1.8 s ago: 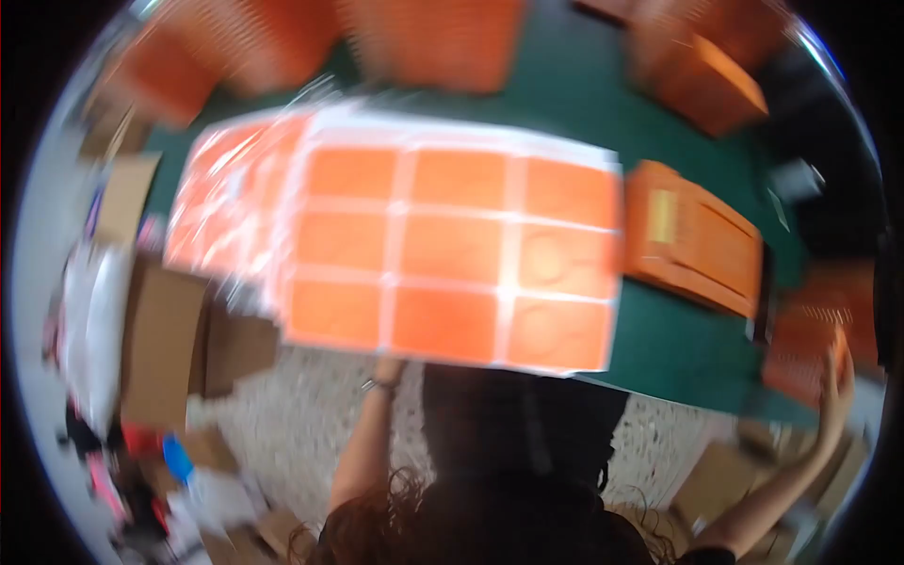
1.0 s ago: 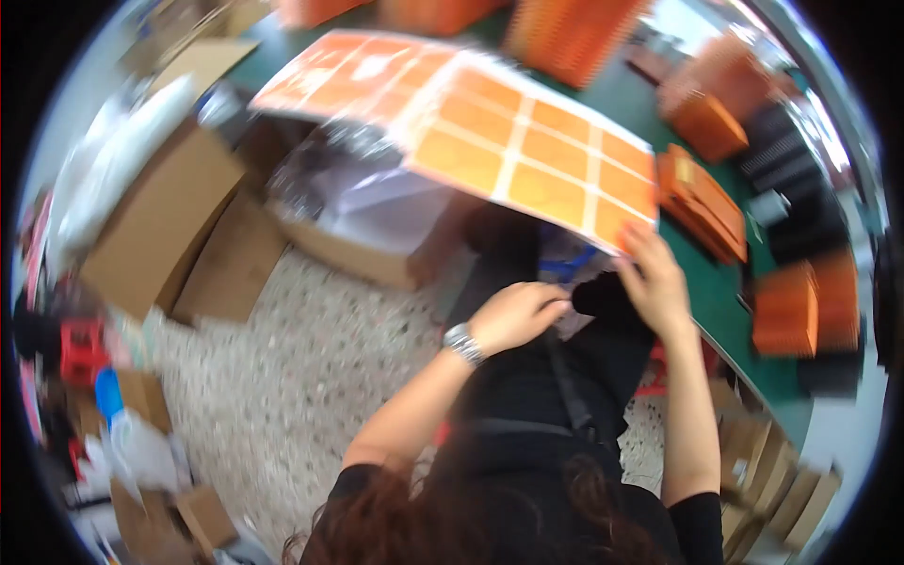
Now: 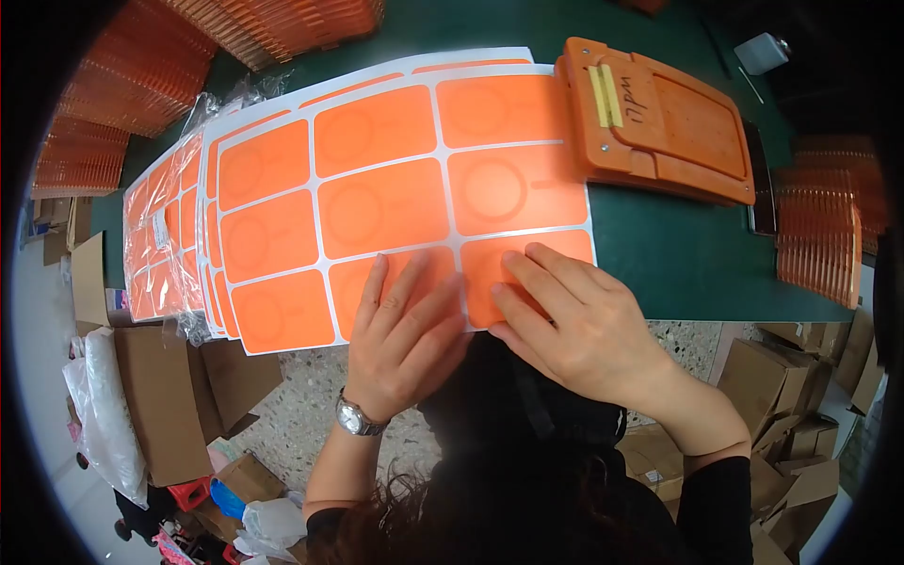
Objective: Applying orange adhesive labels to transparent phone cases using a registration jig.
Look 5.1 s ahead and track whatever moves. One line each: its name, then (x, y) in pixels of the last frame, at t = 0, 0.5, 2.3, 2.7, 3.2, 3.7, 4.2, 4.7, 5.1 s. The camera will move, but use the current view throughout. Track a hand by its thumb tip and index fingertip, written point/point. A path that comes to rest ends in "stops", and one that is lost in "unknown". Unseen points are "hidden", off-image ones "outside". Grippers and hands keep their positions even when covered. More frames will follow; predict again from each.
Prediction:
white backing sheet of orange labels: (384, 208) (384, 206) (384, 194) (384, 196) (380, 196) (367, 205) (451, 156) stops
orange adhesive label: (523, 275) (523, 275) (522, 268) (523, 268) (522, 260) (701, 108) (696, 131) (694, 125) (720, 129)
left hand: (457, 325)/(452, 312) (460, 329)/(457, 323) (454, 309)/(455, 311) (450, 312)/(456, 312) (444, 309)/(462, 301) (439, 336)/(451, 309) outside outside outside
right hand: (508, 329)/(509, 293) (511, 337)/(504, 313) (514, 329)/(515, 308) (514, 330)/(513, 309) (518, 325)/(514, 303) (740, 111)/(739, 102) (696, 96)/(692, 96) (698, 123)/(680, 93) (782, 118)/(768, 95)

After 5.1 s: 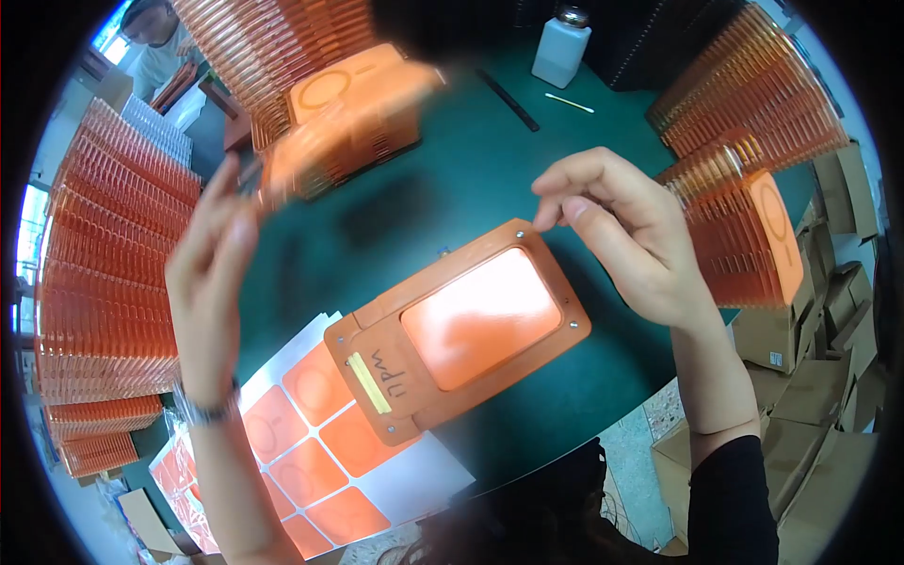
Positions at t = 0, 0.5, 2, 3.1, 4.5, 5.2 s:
white backing sheet of orange labels: (308, 473) (308, 473) (308, 473) (297, 484) (300, 515) (307, 512)
orange adhesive label: (480, 318) (480, 318) (462, 338) (783, 211) hidden (781, 228)
orange adhesive label: (360, 441) (360, 441) (360, 441) (360, 441) (376, 475) (406, 465)
transparent orange phone case: (346, 124) (441, 332) (431, 351) (771, 192) hidden (773, 208)
left hand: (231, 236)/(247, 218) (400, 420)/(371, 365) (398, 421)/(338, 358) (310, 457)/(282, 409) (327, 483)/(310, 443) (335, 481)/(303, 448)
right hand: (557, 214)/(526, 191) (525, 233)/(515, 215) (494, 373)/(428, 304) (766, 234)/(791, 196) (375, 470)/(362, 461) (456, 487)/(444, 501)

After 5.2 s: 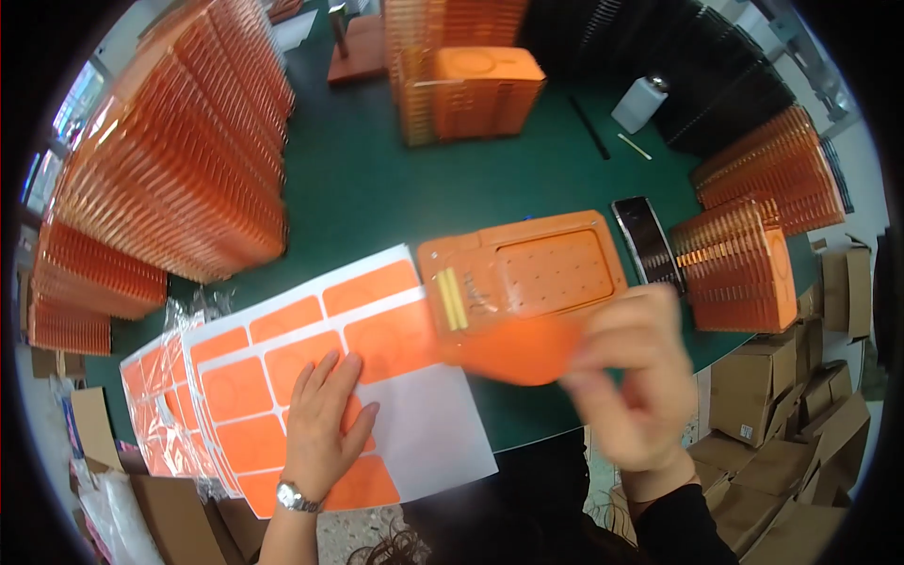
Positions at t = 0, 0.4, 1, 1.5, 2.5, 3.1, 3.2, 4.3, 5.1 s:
white backing sheet of orange labels: (339, 417) (360, 412) (360, 412) (360, 412) (360, 412) (360, 412) (360, 412) (343, 423) (323, 430)
orange adhesive label: (520, 349) (569, 278) (559, 284) (554, 280) (546, 275) (556, 276) (559, 275) (784, 257) (788, 270)
transparent orange phone case: (473, 64) (473, 64) (486, 64) (494, 91) (531, 278) (536, 279) (540, 278) (780, 245) (785, 256)
left hand: (365, 402)/(352, 355) (371, 147)/(365, 103) (414, 87)/(412, 76) (395, 127)/(396, 117) (446, 336)/(404, 248) (467, 345)/(444, 238) (471, 349)/(456, 239) (365, 415)/(333, 349) (339, 396)/(340, 356)
right hand: (558, 376)/(570, 364) (588, 332)/(583, 314) (575, 347)/(566, 320) (562, 340)/(566, 320) (595, 224)/(592, 249) (599, 307)/(599, 221) (601, 310)/(600, 219) (787, 294)/(804, 266) (371, 467)/(364, 453)

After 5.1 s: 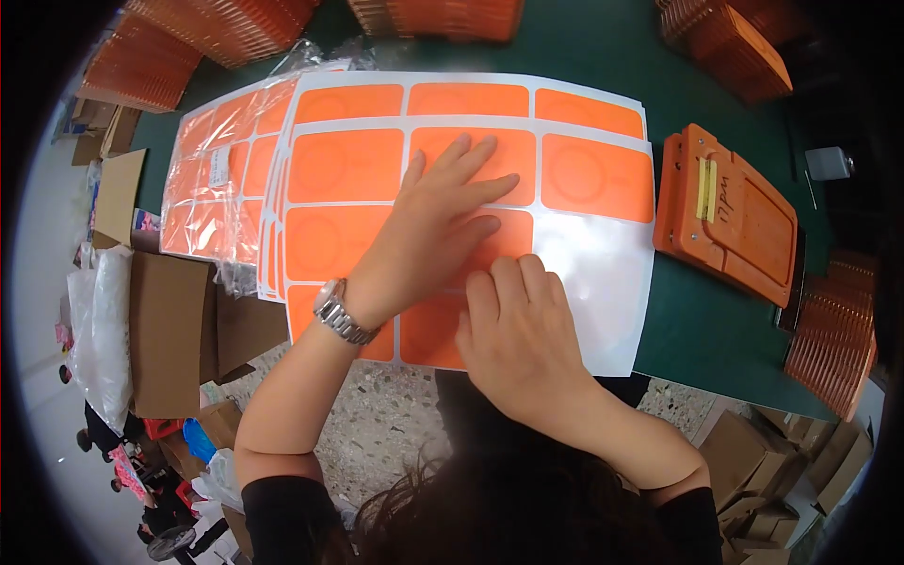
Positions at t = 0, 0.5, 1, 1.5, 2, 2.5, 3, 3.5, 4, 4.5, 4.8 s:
white backing sheet of orange labels: (459, 251) (508, 241) (519, 240) stops
orange adhesive label: (455, 331) (528, 384) (768, 240) (754, 235) (760, 228) (766, 243) (766, 243) (766, 243) (764, 234) (813, 238) (863, 318)
transparent orange phone case: (749, 42) (749, 42) (749, 42) (749, 42) (767, 43) (749, 235) (726, 202) (740, 227) (742, 225) (791, 225) (869, 302)
left hand: (484, 223)/(513, 178) (483, 237)/(509, 183) (645, 37)/(645, 4) (701, 23)/(700, 3) (711, 17)/(700, 9) (667, 267)/(677, 244) (659, 235)/(660, 207) (665, 228)/(666, 127) (669, 235)/(675, 138) (751, 283)/(801, 118) (672, 285)/(690, 177)
right hand: (479, 326)/(483, 305) (585, 363)/(592, 353) (768, 297)/(780, 280) (755, 298)/(769, 280) (757, 265)/(765, 273) (804, 253)/(793, 239) (811, 244)/(781, 227) (781, 218)/(763, 232) (754, 287)/(783, 215) (770, 293)/(809, 190) unknown

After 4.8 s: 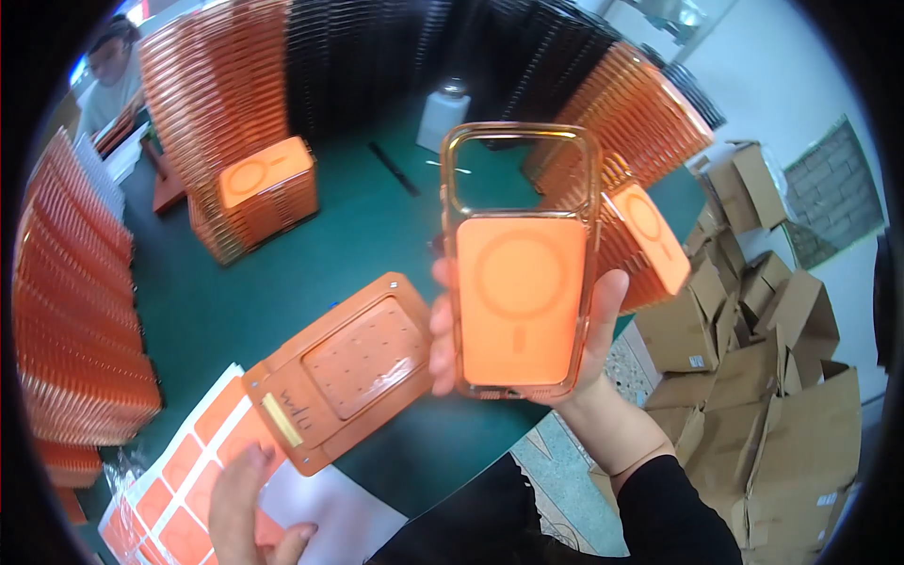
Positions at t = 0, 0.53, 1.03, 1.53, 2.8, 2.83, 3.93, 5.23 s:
white backing sheet of orange labels: (266, 530) (263, 530) (259, 530) (260, 536) (292, 525) (291, 525) (273, 533) (273, 533)
orange adhesive label: (518, 301) (573, 338) (685, 194) (639, 213) hidden hidden (661, 237) (661, 237)
orange adhesive label: outside outside outside outside outside outside (376, 355) (373, 353)
transparent orange phone case: (518, 263) (568, 293) (669, 172) (628, 199) hidden hidden (652, 224) (652, 224)
transparent orange phone case: (254, 178) (254, 178) (254, 178) (254, 178) (254, 178) (254, 178) (254, 178) (353, 365)
left hand: (301, 526)/(253, 456) (350, 547)/(334, 522) (358, 559)/(361, 539) outside/(421, 557) outside outside (168, 397)/(177, 387) (314, 449)/(298, 433)
right hand: (642, 265)/(443, 258) (680, 290)/(510, 281) (672, 218)/(695, 157) (620, 229)/(653, 181) outside outside (415, 294)/(402, 293) (415, 271)/(407, 263)

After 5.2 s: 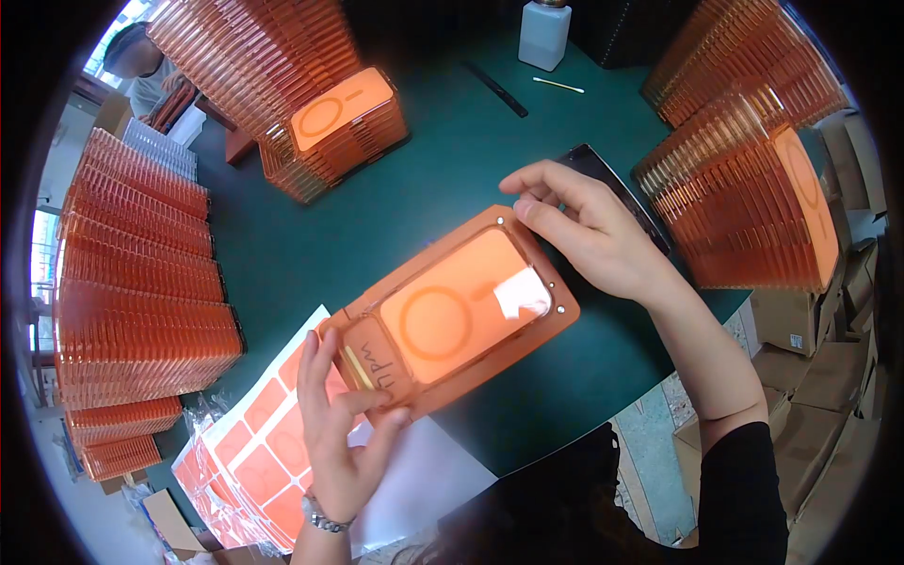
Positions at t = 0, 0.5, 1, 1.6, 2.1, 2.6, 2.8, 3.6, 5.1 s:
white backing sheet of orange labels: (339, 494) (339, 494) (339, 494) (339, 494) (342, 465) (351, 444) (350, 442) (373, 461) (380, 488)
orange adhesive label: (463, 304) (463, 304) (466, 301) (748, 96) (796, 161) (805, 168) (794, 156) hidden hidden
transparent orange phone case: (441, 318) (446, 316) (443, 318) (707, 57) (780, 136) (788, 141) (778, 130) hidden hidden
left hand: (392, 406)/(375, 391) (386, 401)/(314, 336) (398, 402)/(333, 325) (366, 511)/(279, 409) (423, 535)/(442, 526) (369, 522)/(402, 508) (368, 512)/(385, 503) (409, 524)/(397, 508) (412, 529)/(407, 512)
right hand: (520, 206)/(510, 195) (496, 222)/(501, 223) (526, 329)/(487, 218) (736, 202)/(793, 82) (794, 203)/(818, 167) (797, 210)/(817, 171) (789, 204)/(812, 157) (424, 528)/(397, 511) (398, 516)/(388, 508)

